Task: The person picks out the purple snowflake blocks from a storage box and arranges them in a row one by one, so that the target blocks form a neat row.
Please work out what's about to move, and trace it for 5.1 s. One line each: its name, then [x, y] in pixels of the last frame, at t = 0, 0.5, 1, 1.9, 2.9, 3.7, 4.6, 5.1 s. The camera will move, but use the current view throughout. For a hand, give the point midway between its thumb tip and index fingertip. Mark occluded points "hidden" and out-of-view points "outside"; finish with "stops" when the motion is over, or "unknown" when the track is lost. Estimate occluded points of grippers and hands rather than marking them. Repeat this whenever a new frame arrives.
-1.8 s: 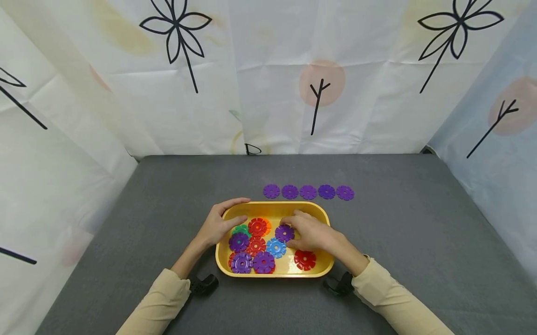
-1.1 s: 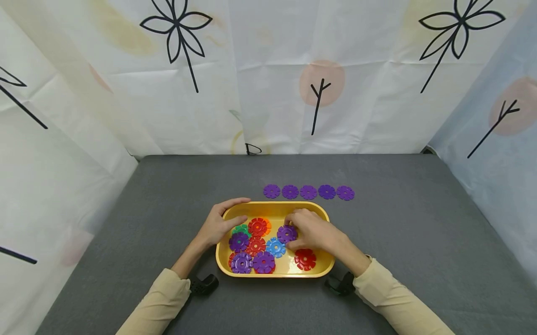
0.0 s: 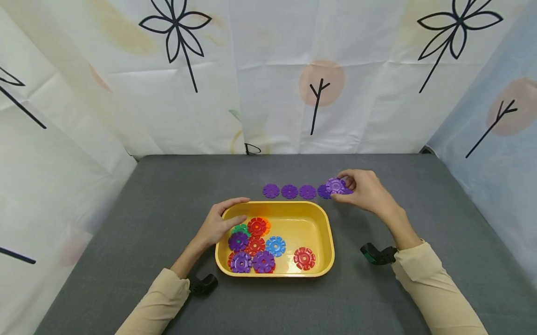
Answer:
purple snowflake block: [336, 186] [363, 190] [362, 192] hidden [361, 193] stops
right hand: [336, 190] [363, 192] [363, 193] [335, 186] [255, 249] [257, 257] stops

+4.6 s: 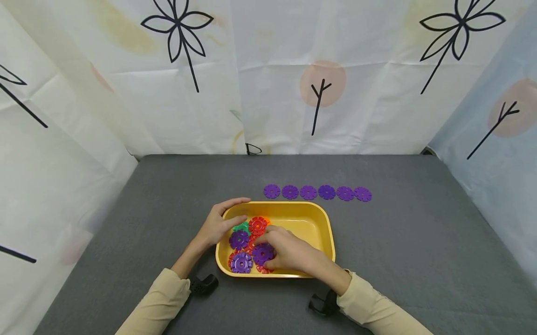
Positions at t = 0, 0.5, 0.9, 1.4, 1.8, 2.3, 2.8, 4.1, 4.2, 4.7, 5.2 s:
purple snowflake block: [263, 254] [265, 253] [278, 232] [308, 207] [337, 193] [350, 215] [350, 215] [366, 200] [375, 196] [384, 191] [381, 194]
right hand: [257, 259] [259, 258] [272, 235] [304, 208] [332, 196] [343, 210] [344, 219] [363, 202] [371, 197] [384, 193] [381, 193]

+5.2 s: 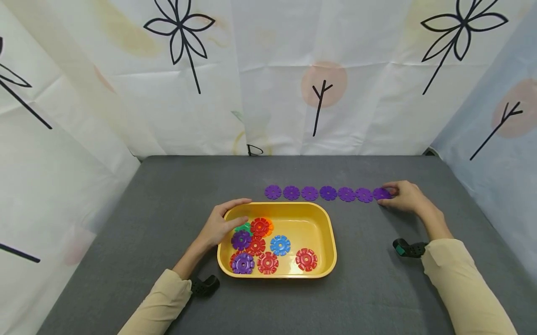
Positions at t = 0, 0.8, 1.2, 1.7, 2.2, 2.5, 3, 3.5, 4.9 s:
purple snowflake block: [243, 263] [243, 263] [243, 263] [243, 263] [252, 256] [256, 255] [264, 244] [305, 211] [399, 194]
right hand: [383, 194] [303, 201] [252, 244] [239, 264] [248, 260] [252, 260] [257, 249] [301, 212] [397, 193]

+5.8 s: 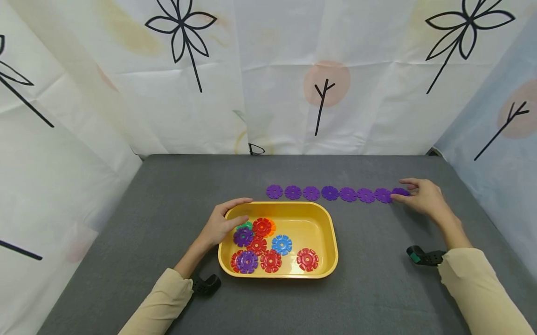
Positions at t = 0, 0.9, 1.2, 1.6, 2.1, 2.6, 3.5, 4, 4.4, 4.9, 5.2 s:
purple snowflake block: [248, 262] [248, 262] [248, 262] [248, 262] [247, 262] [249, 262] [256, 255] [295, 219] [337, 204] [384, 191] [409, 191]
right hand: [398, 189] [292, 218] [254, 244] [242, 262] [241, 265] [241, 266] [250, 257] [293, 222] [335, 205] [385, 192] [410, 190]

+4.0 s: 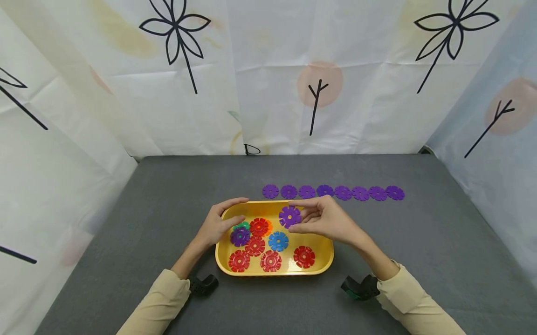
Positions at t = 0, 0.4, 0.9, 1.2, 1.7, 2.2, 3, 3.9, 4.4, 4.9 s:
purple snowflake block: [290, 217] [331, 202] [377, 188] [402, 188] [417, 194] [412, 193] stops
right hand: [289, 220] [330, 203] [378, 190] [403, 187] [420, 193] [419, 194] [336, 188] [246, 227] [236, 236] [235, 245]

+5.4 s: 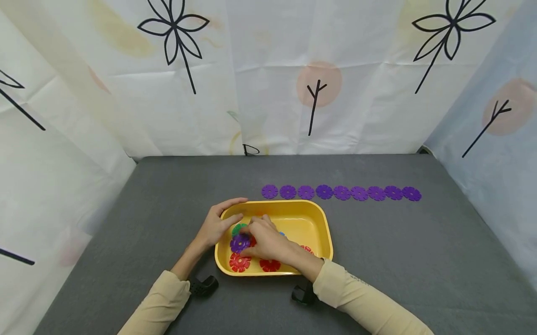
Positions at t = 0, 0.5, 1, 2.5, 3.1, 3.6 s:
purple snowflake block: [240, 244] [237, 248] [241, 247] [399, 183] [432, 193] [428, 194]
right hand: [237, 247] [233, 251] [237, 253] [401, 182] [438, 195] [437, 196]

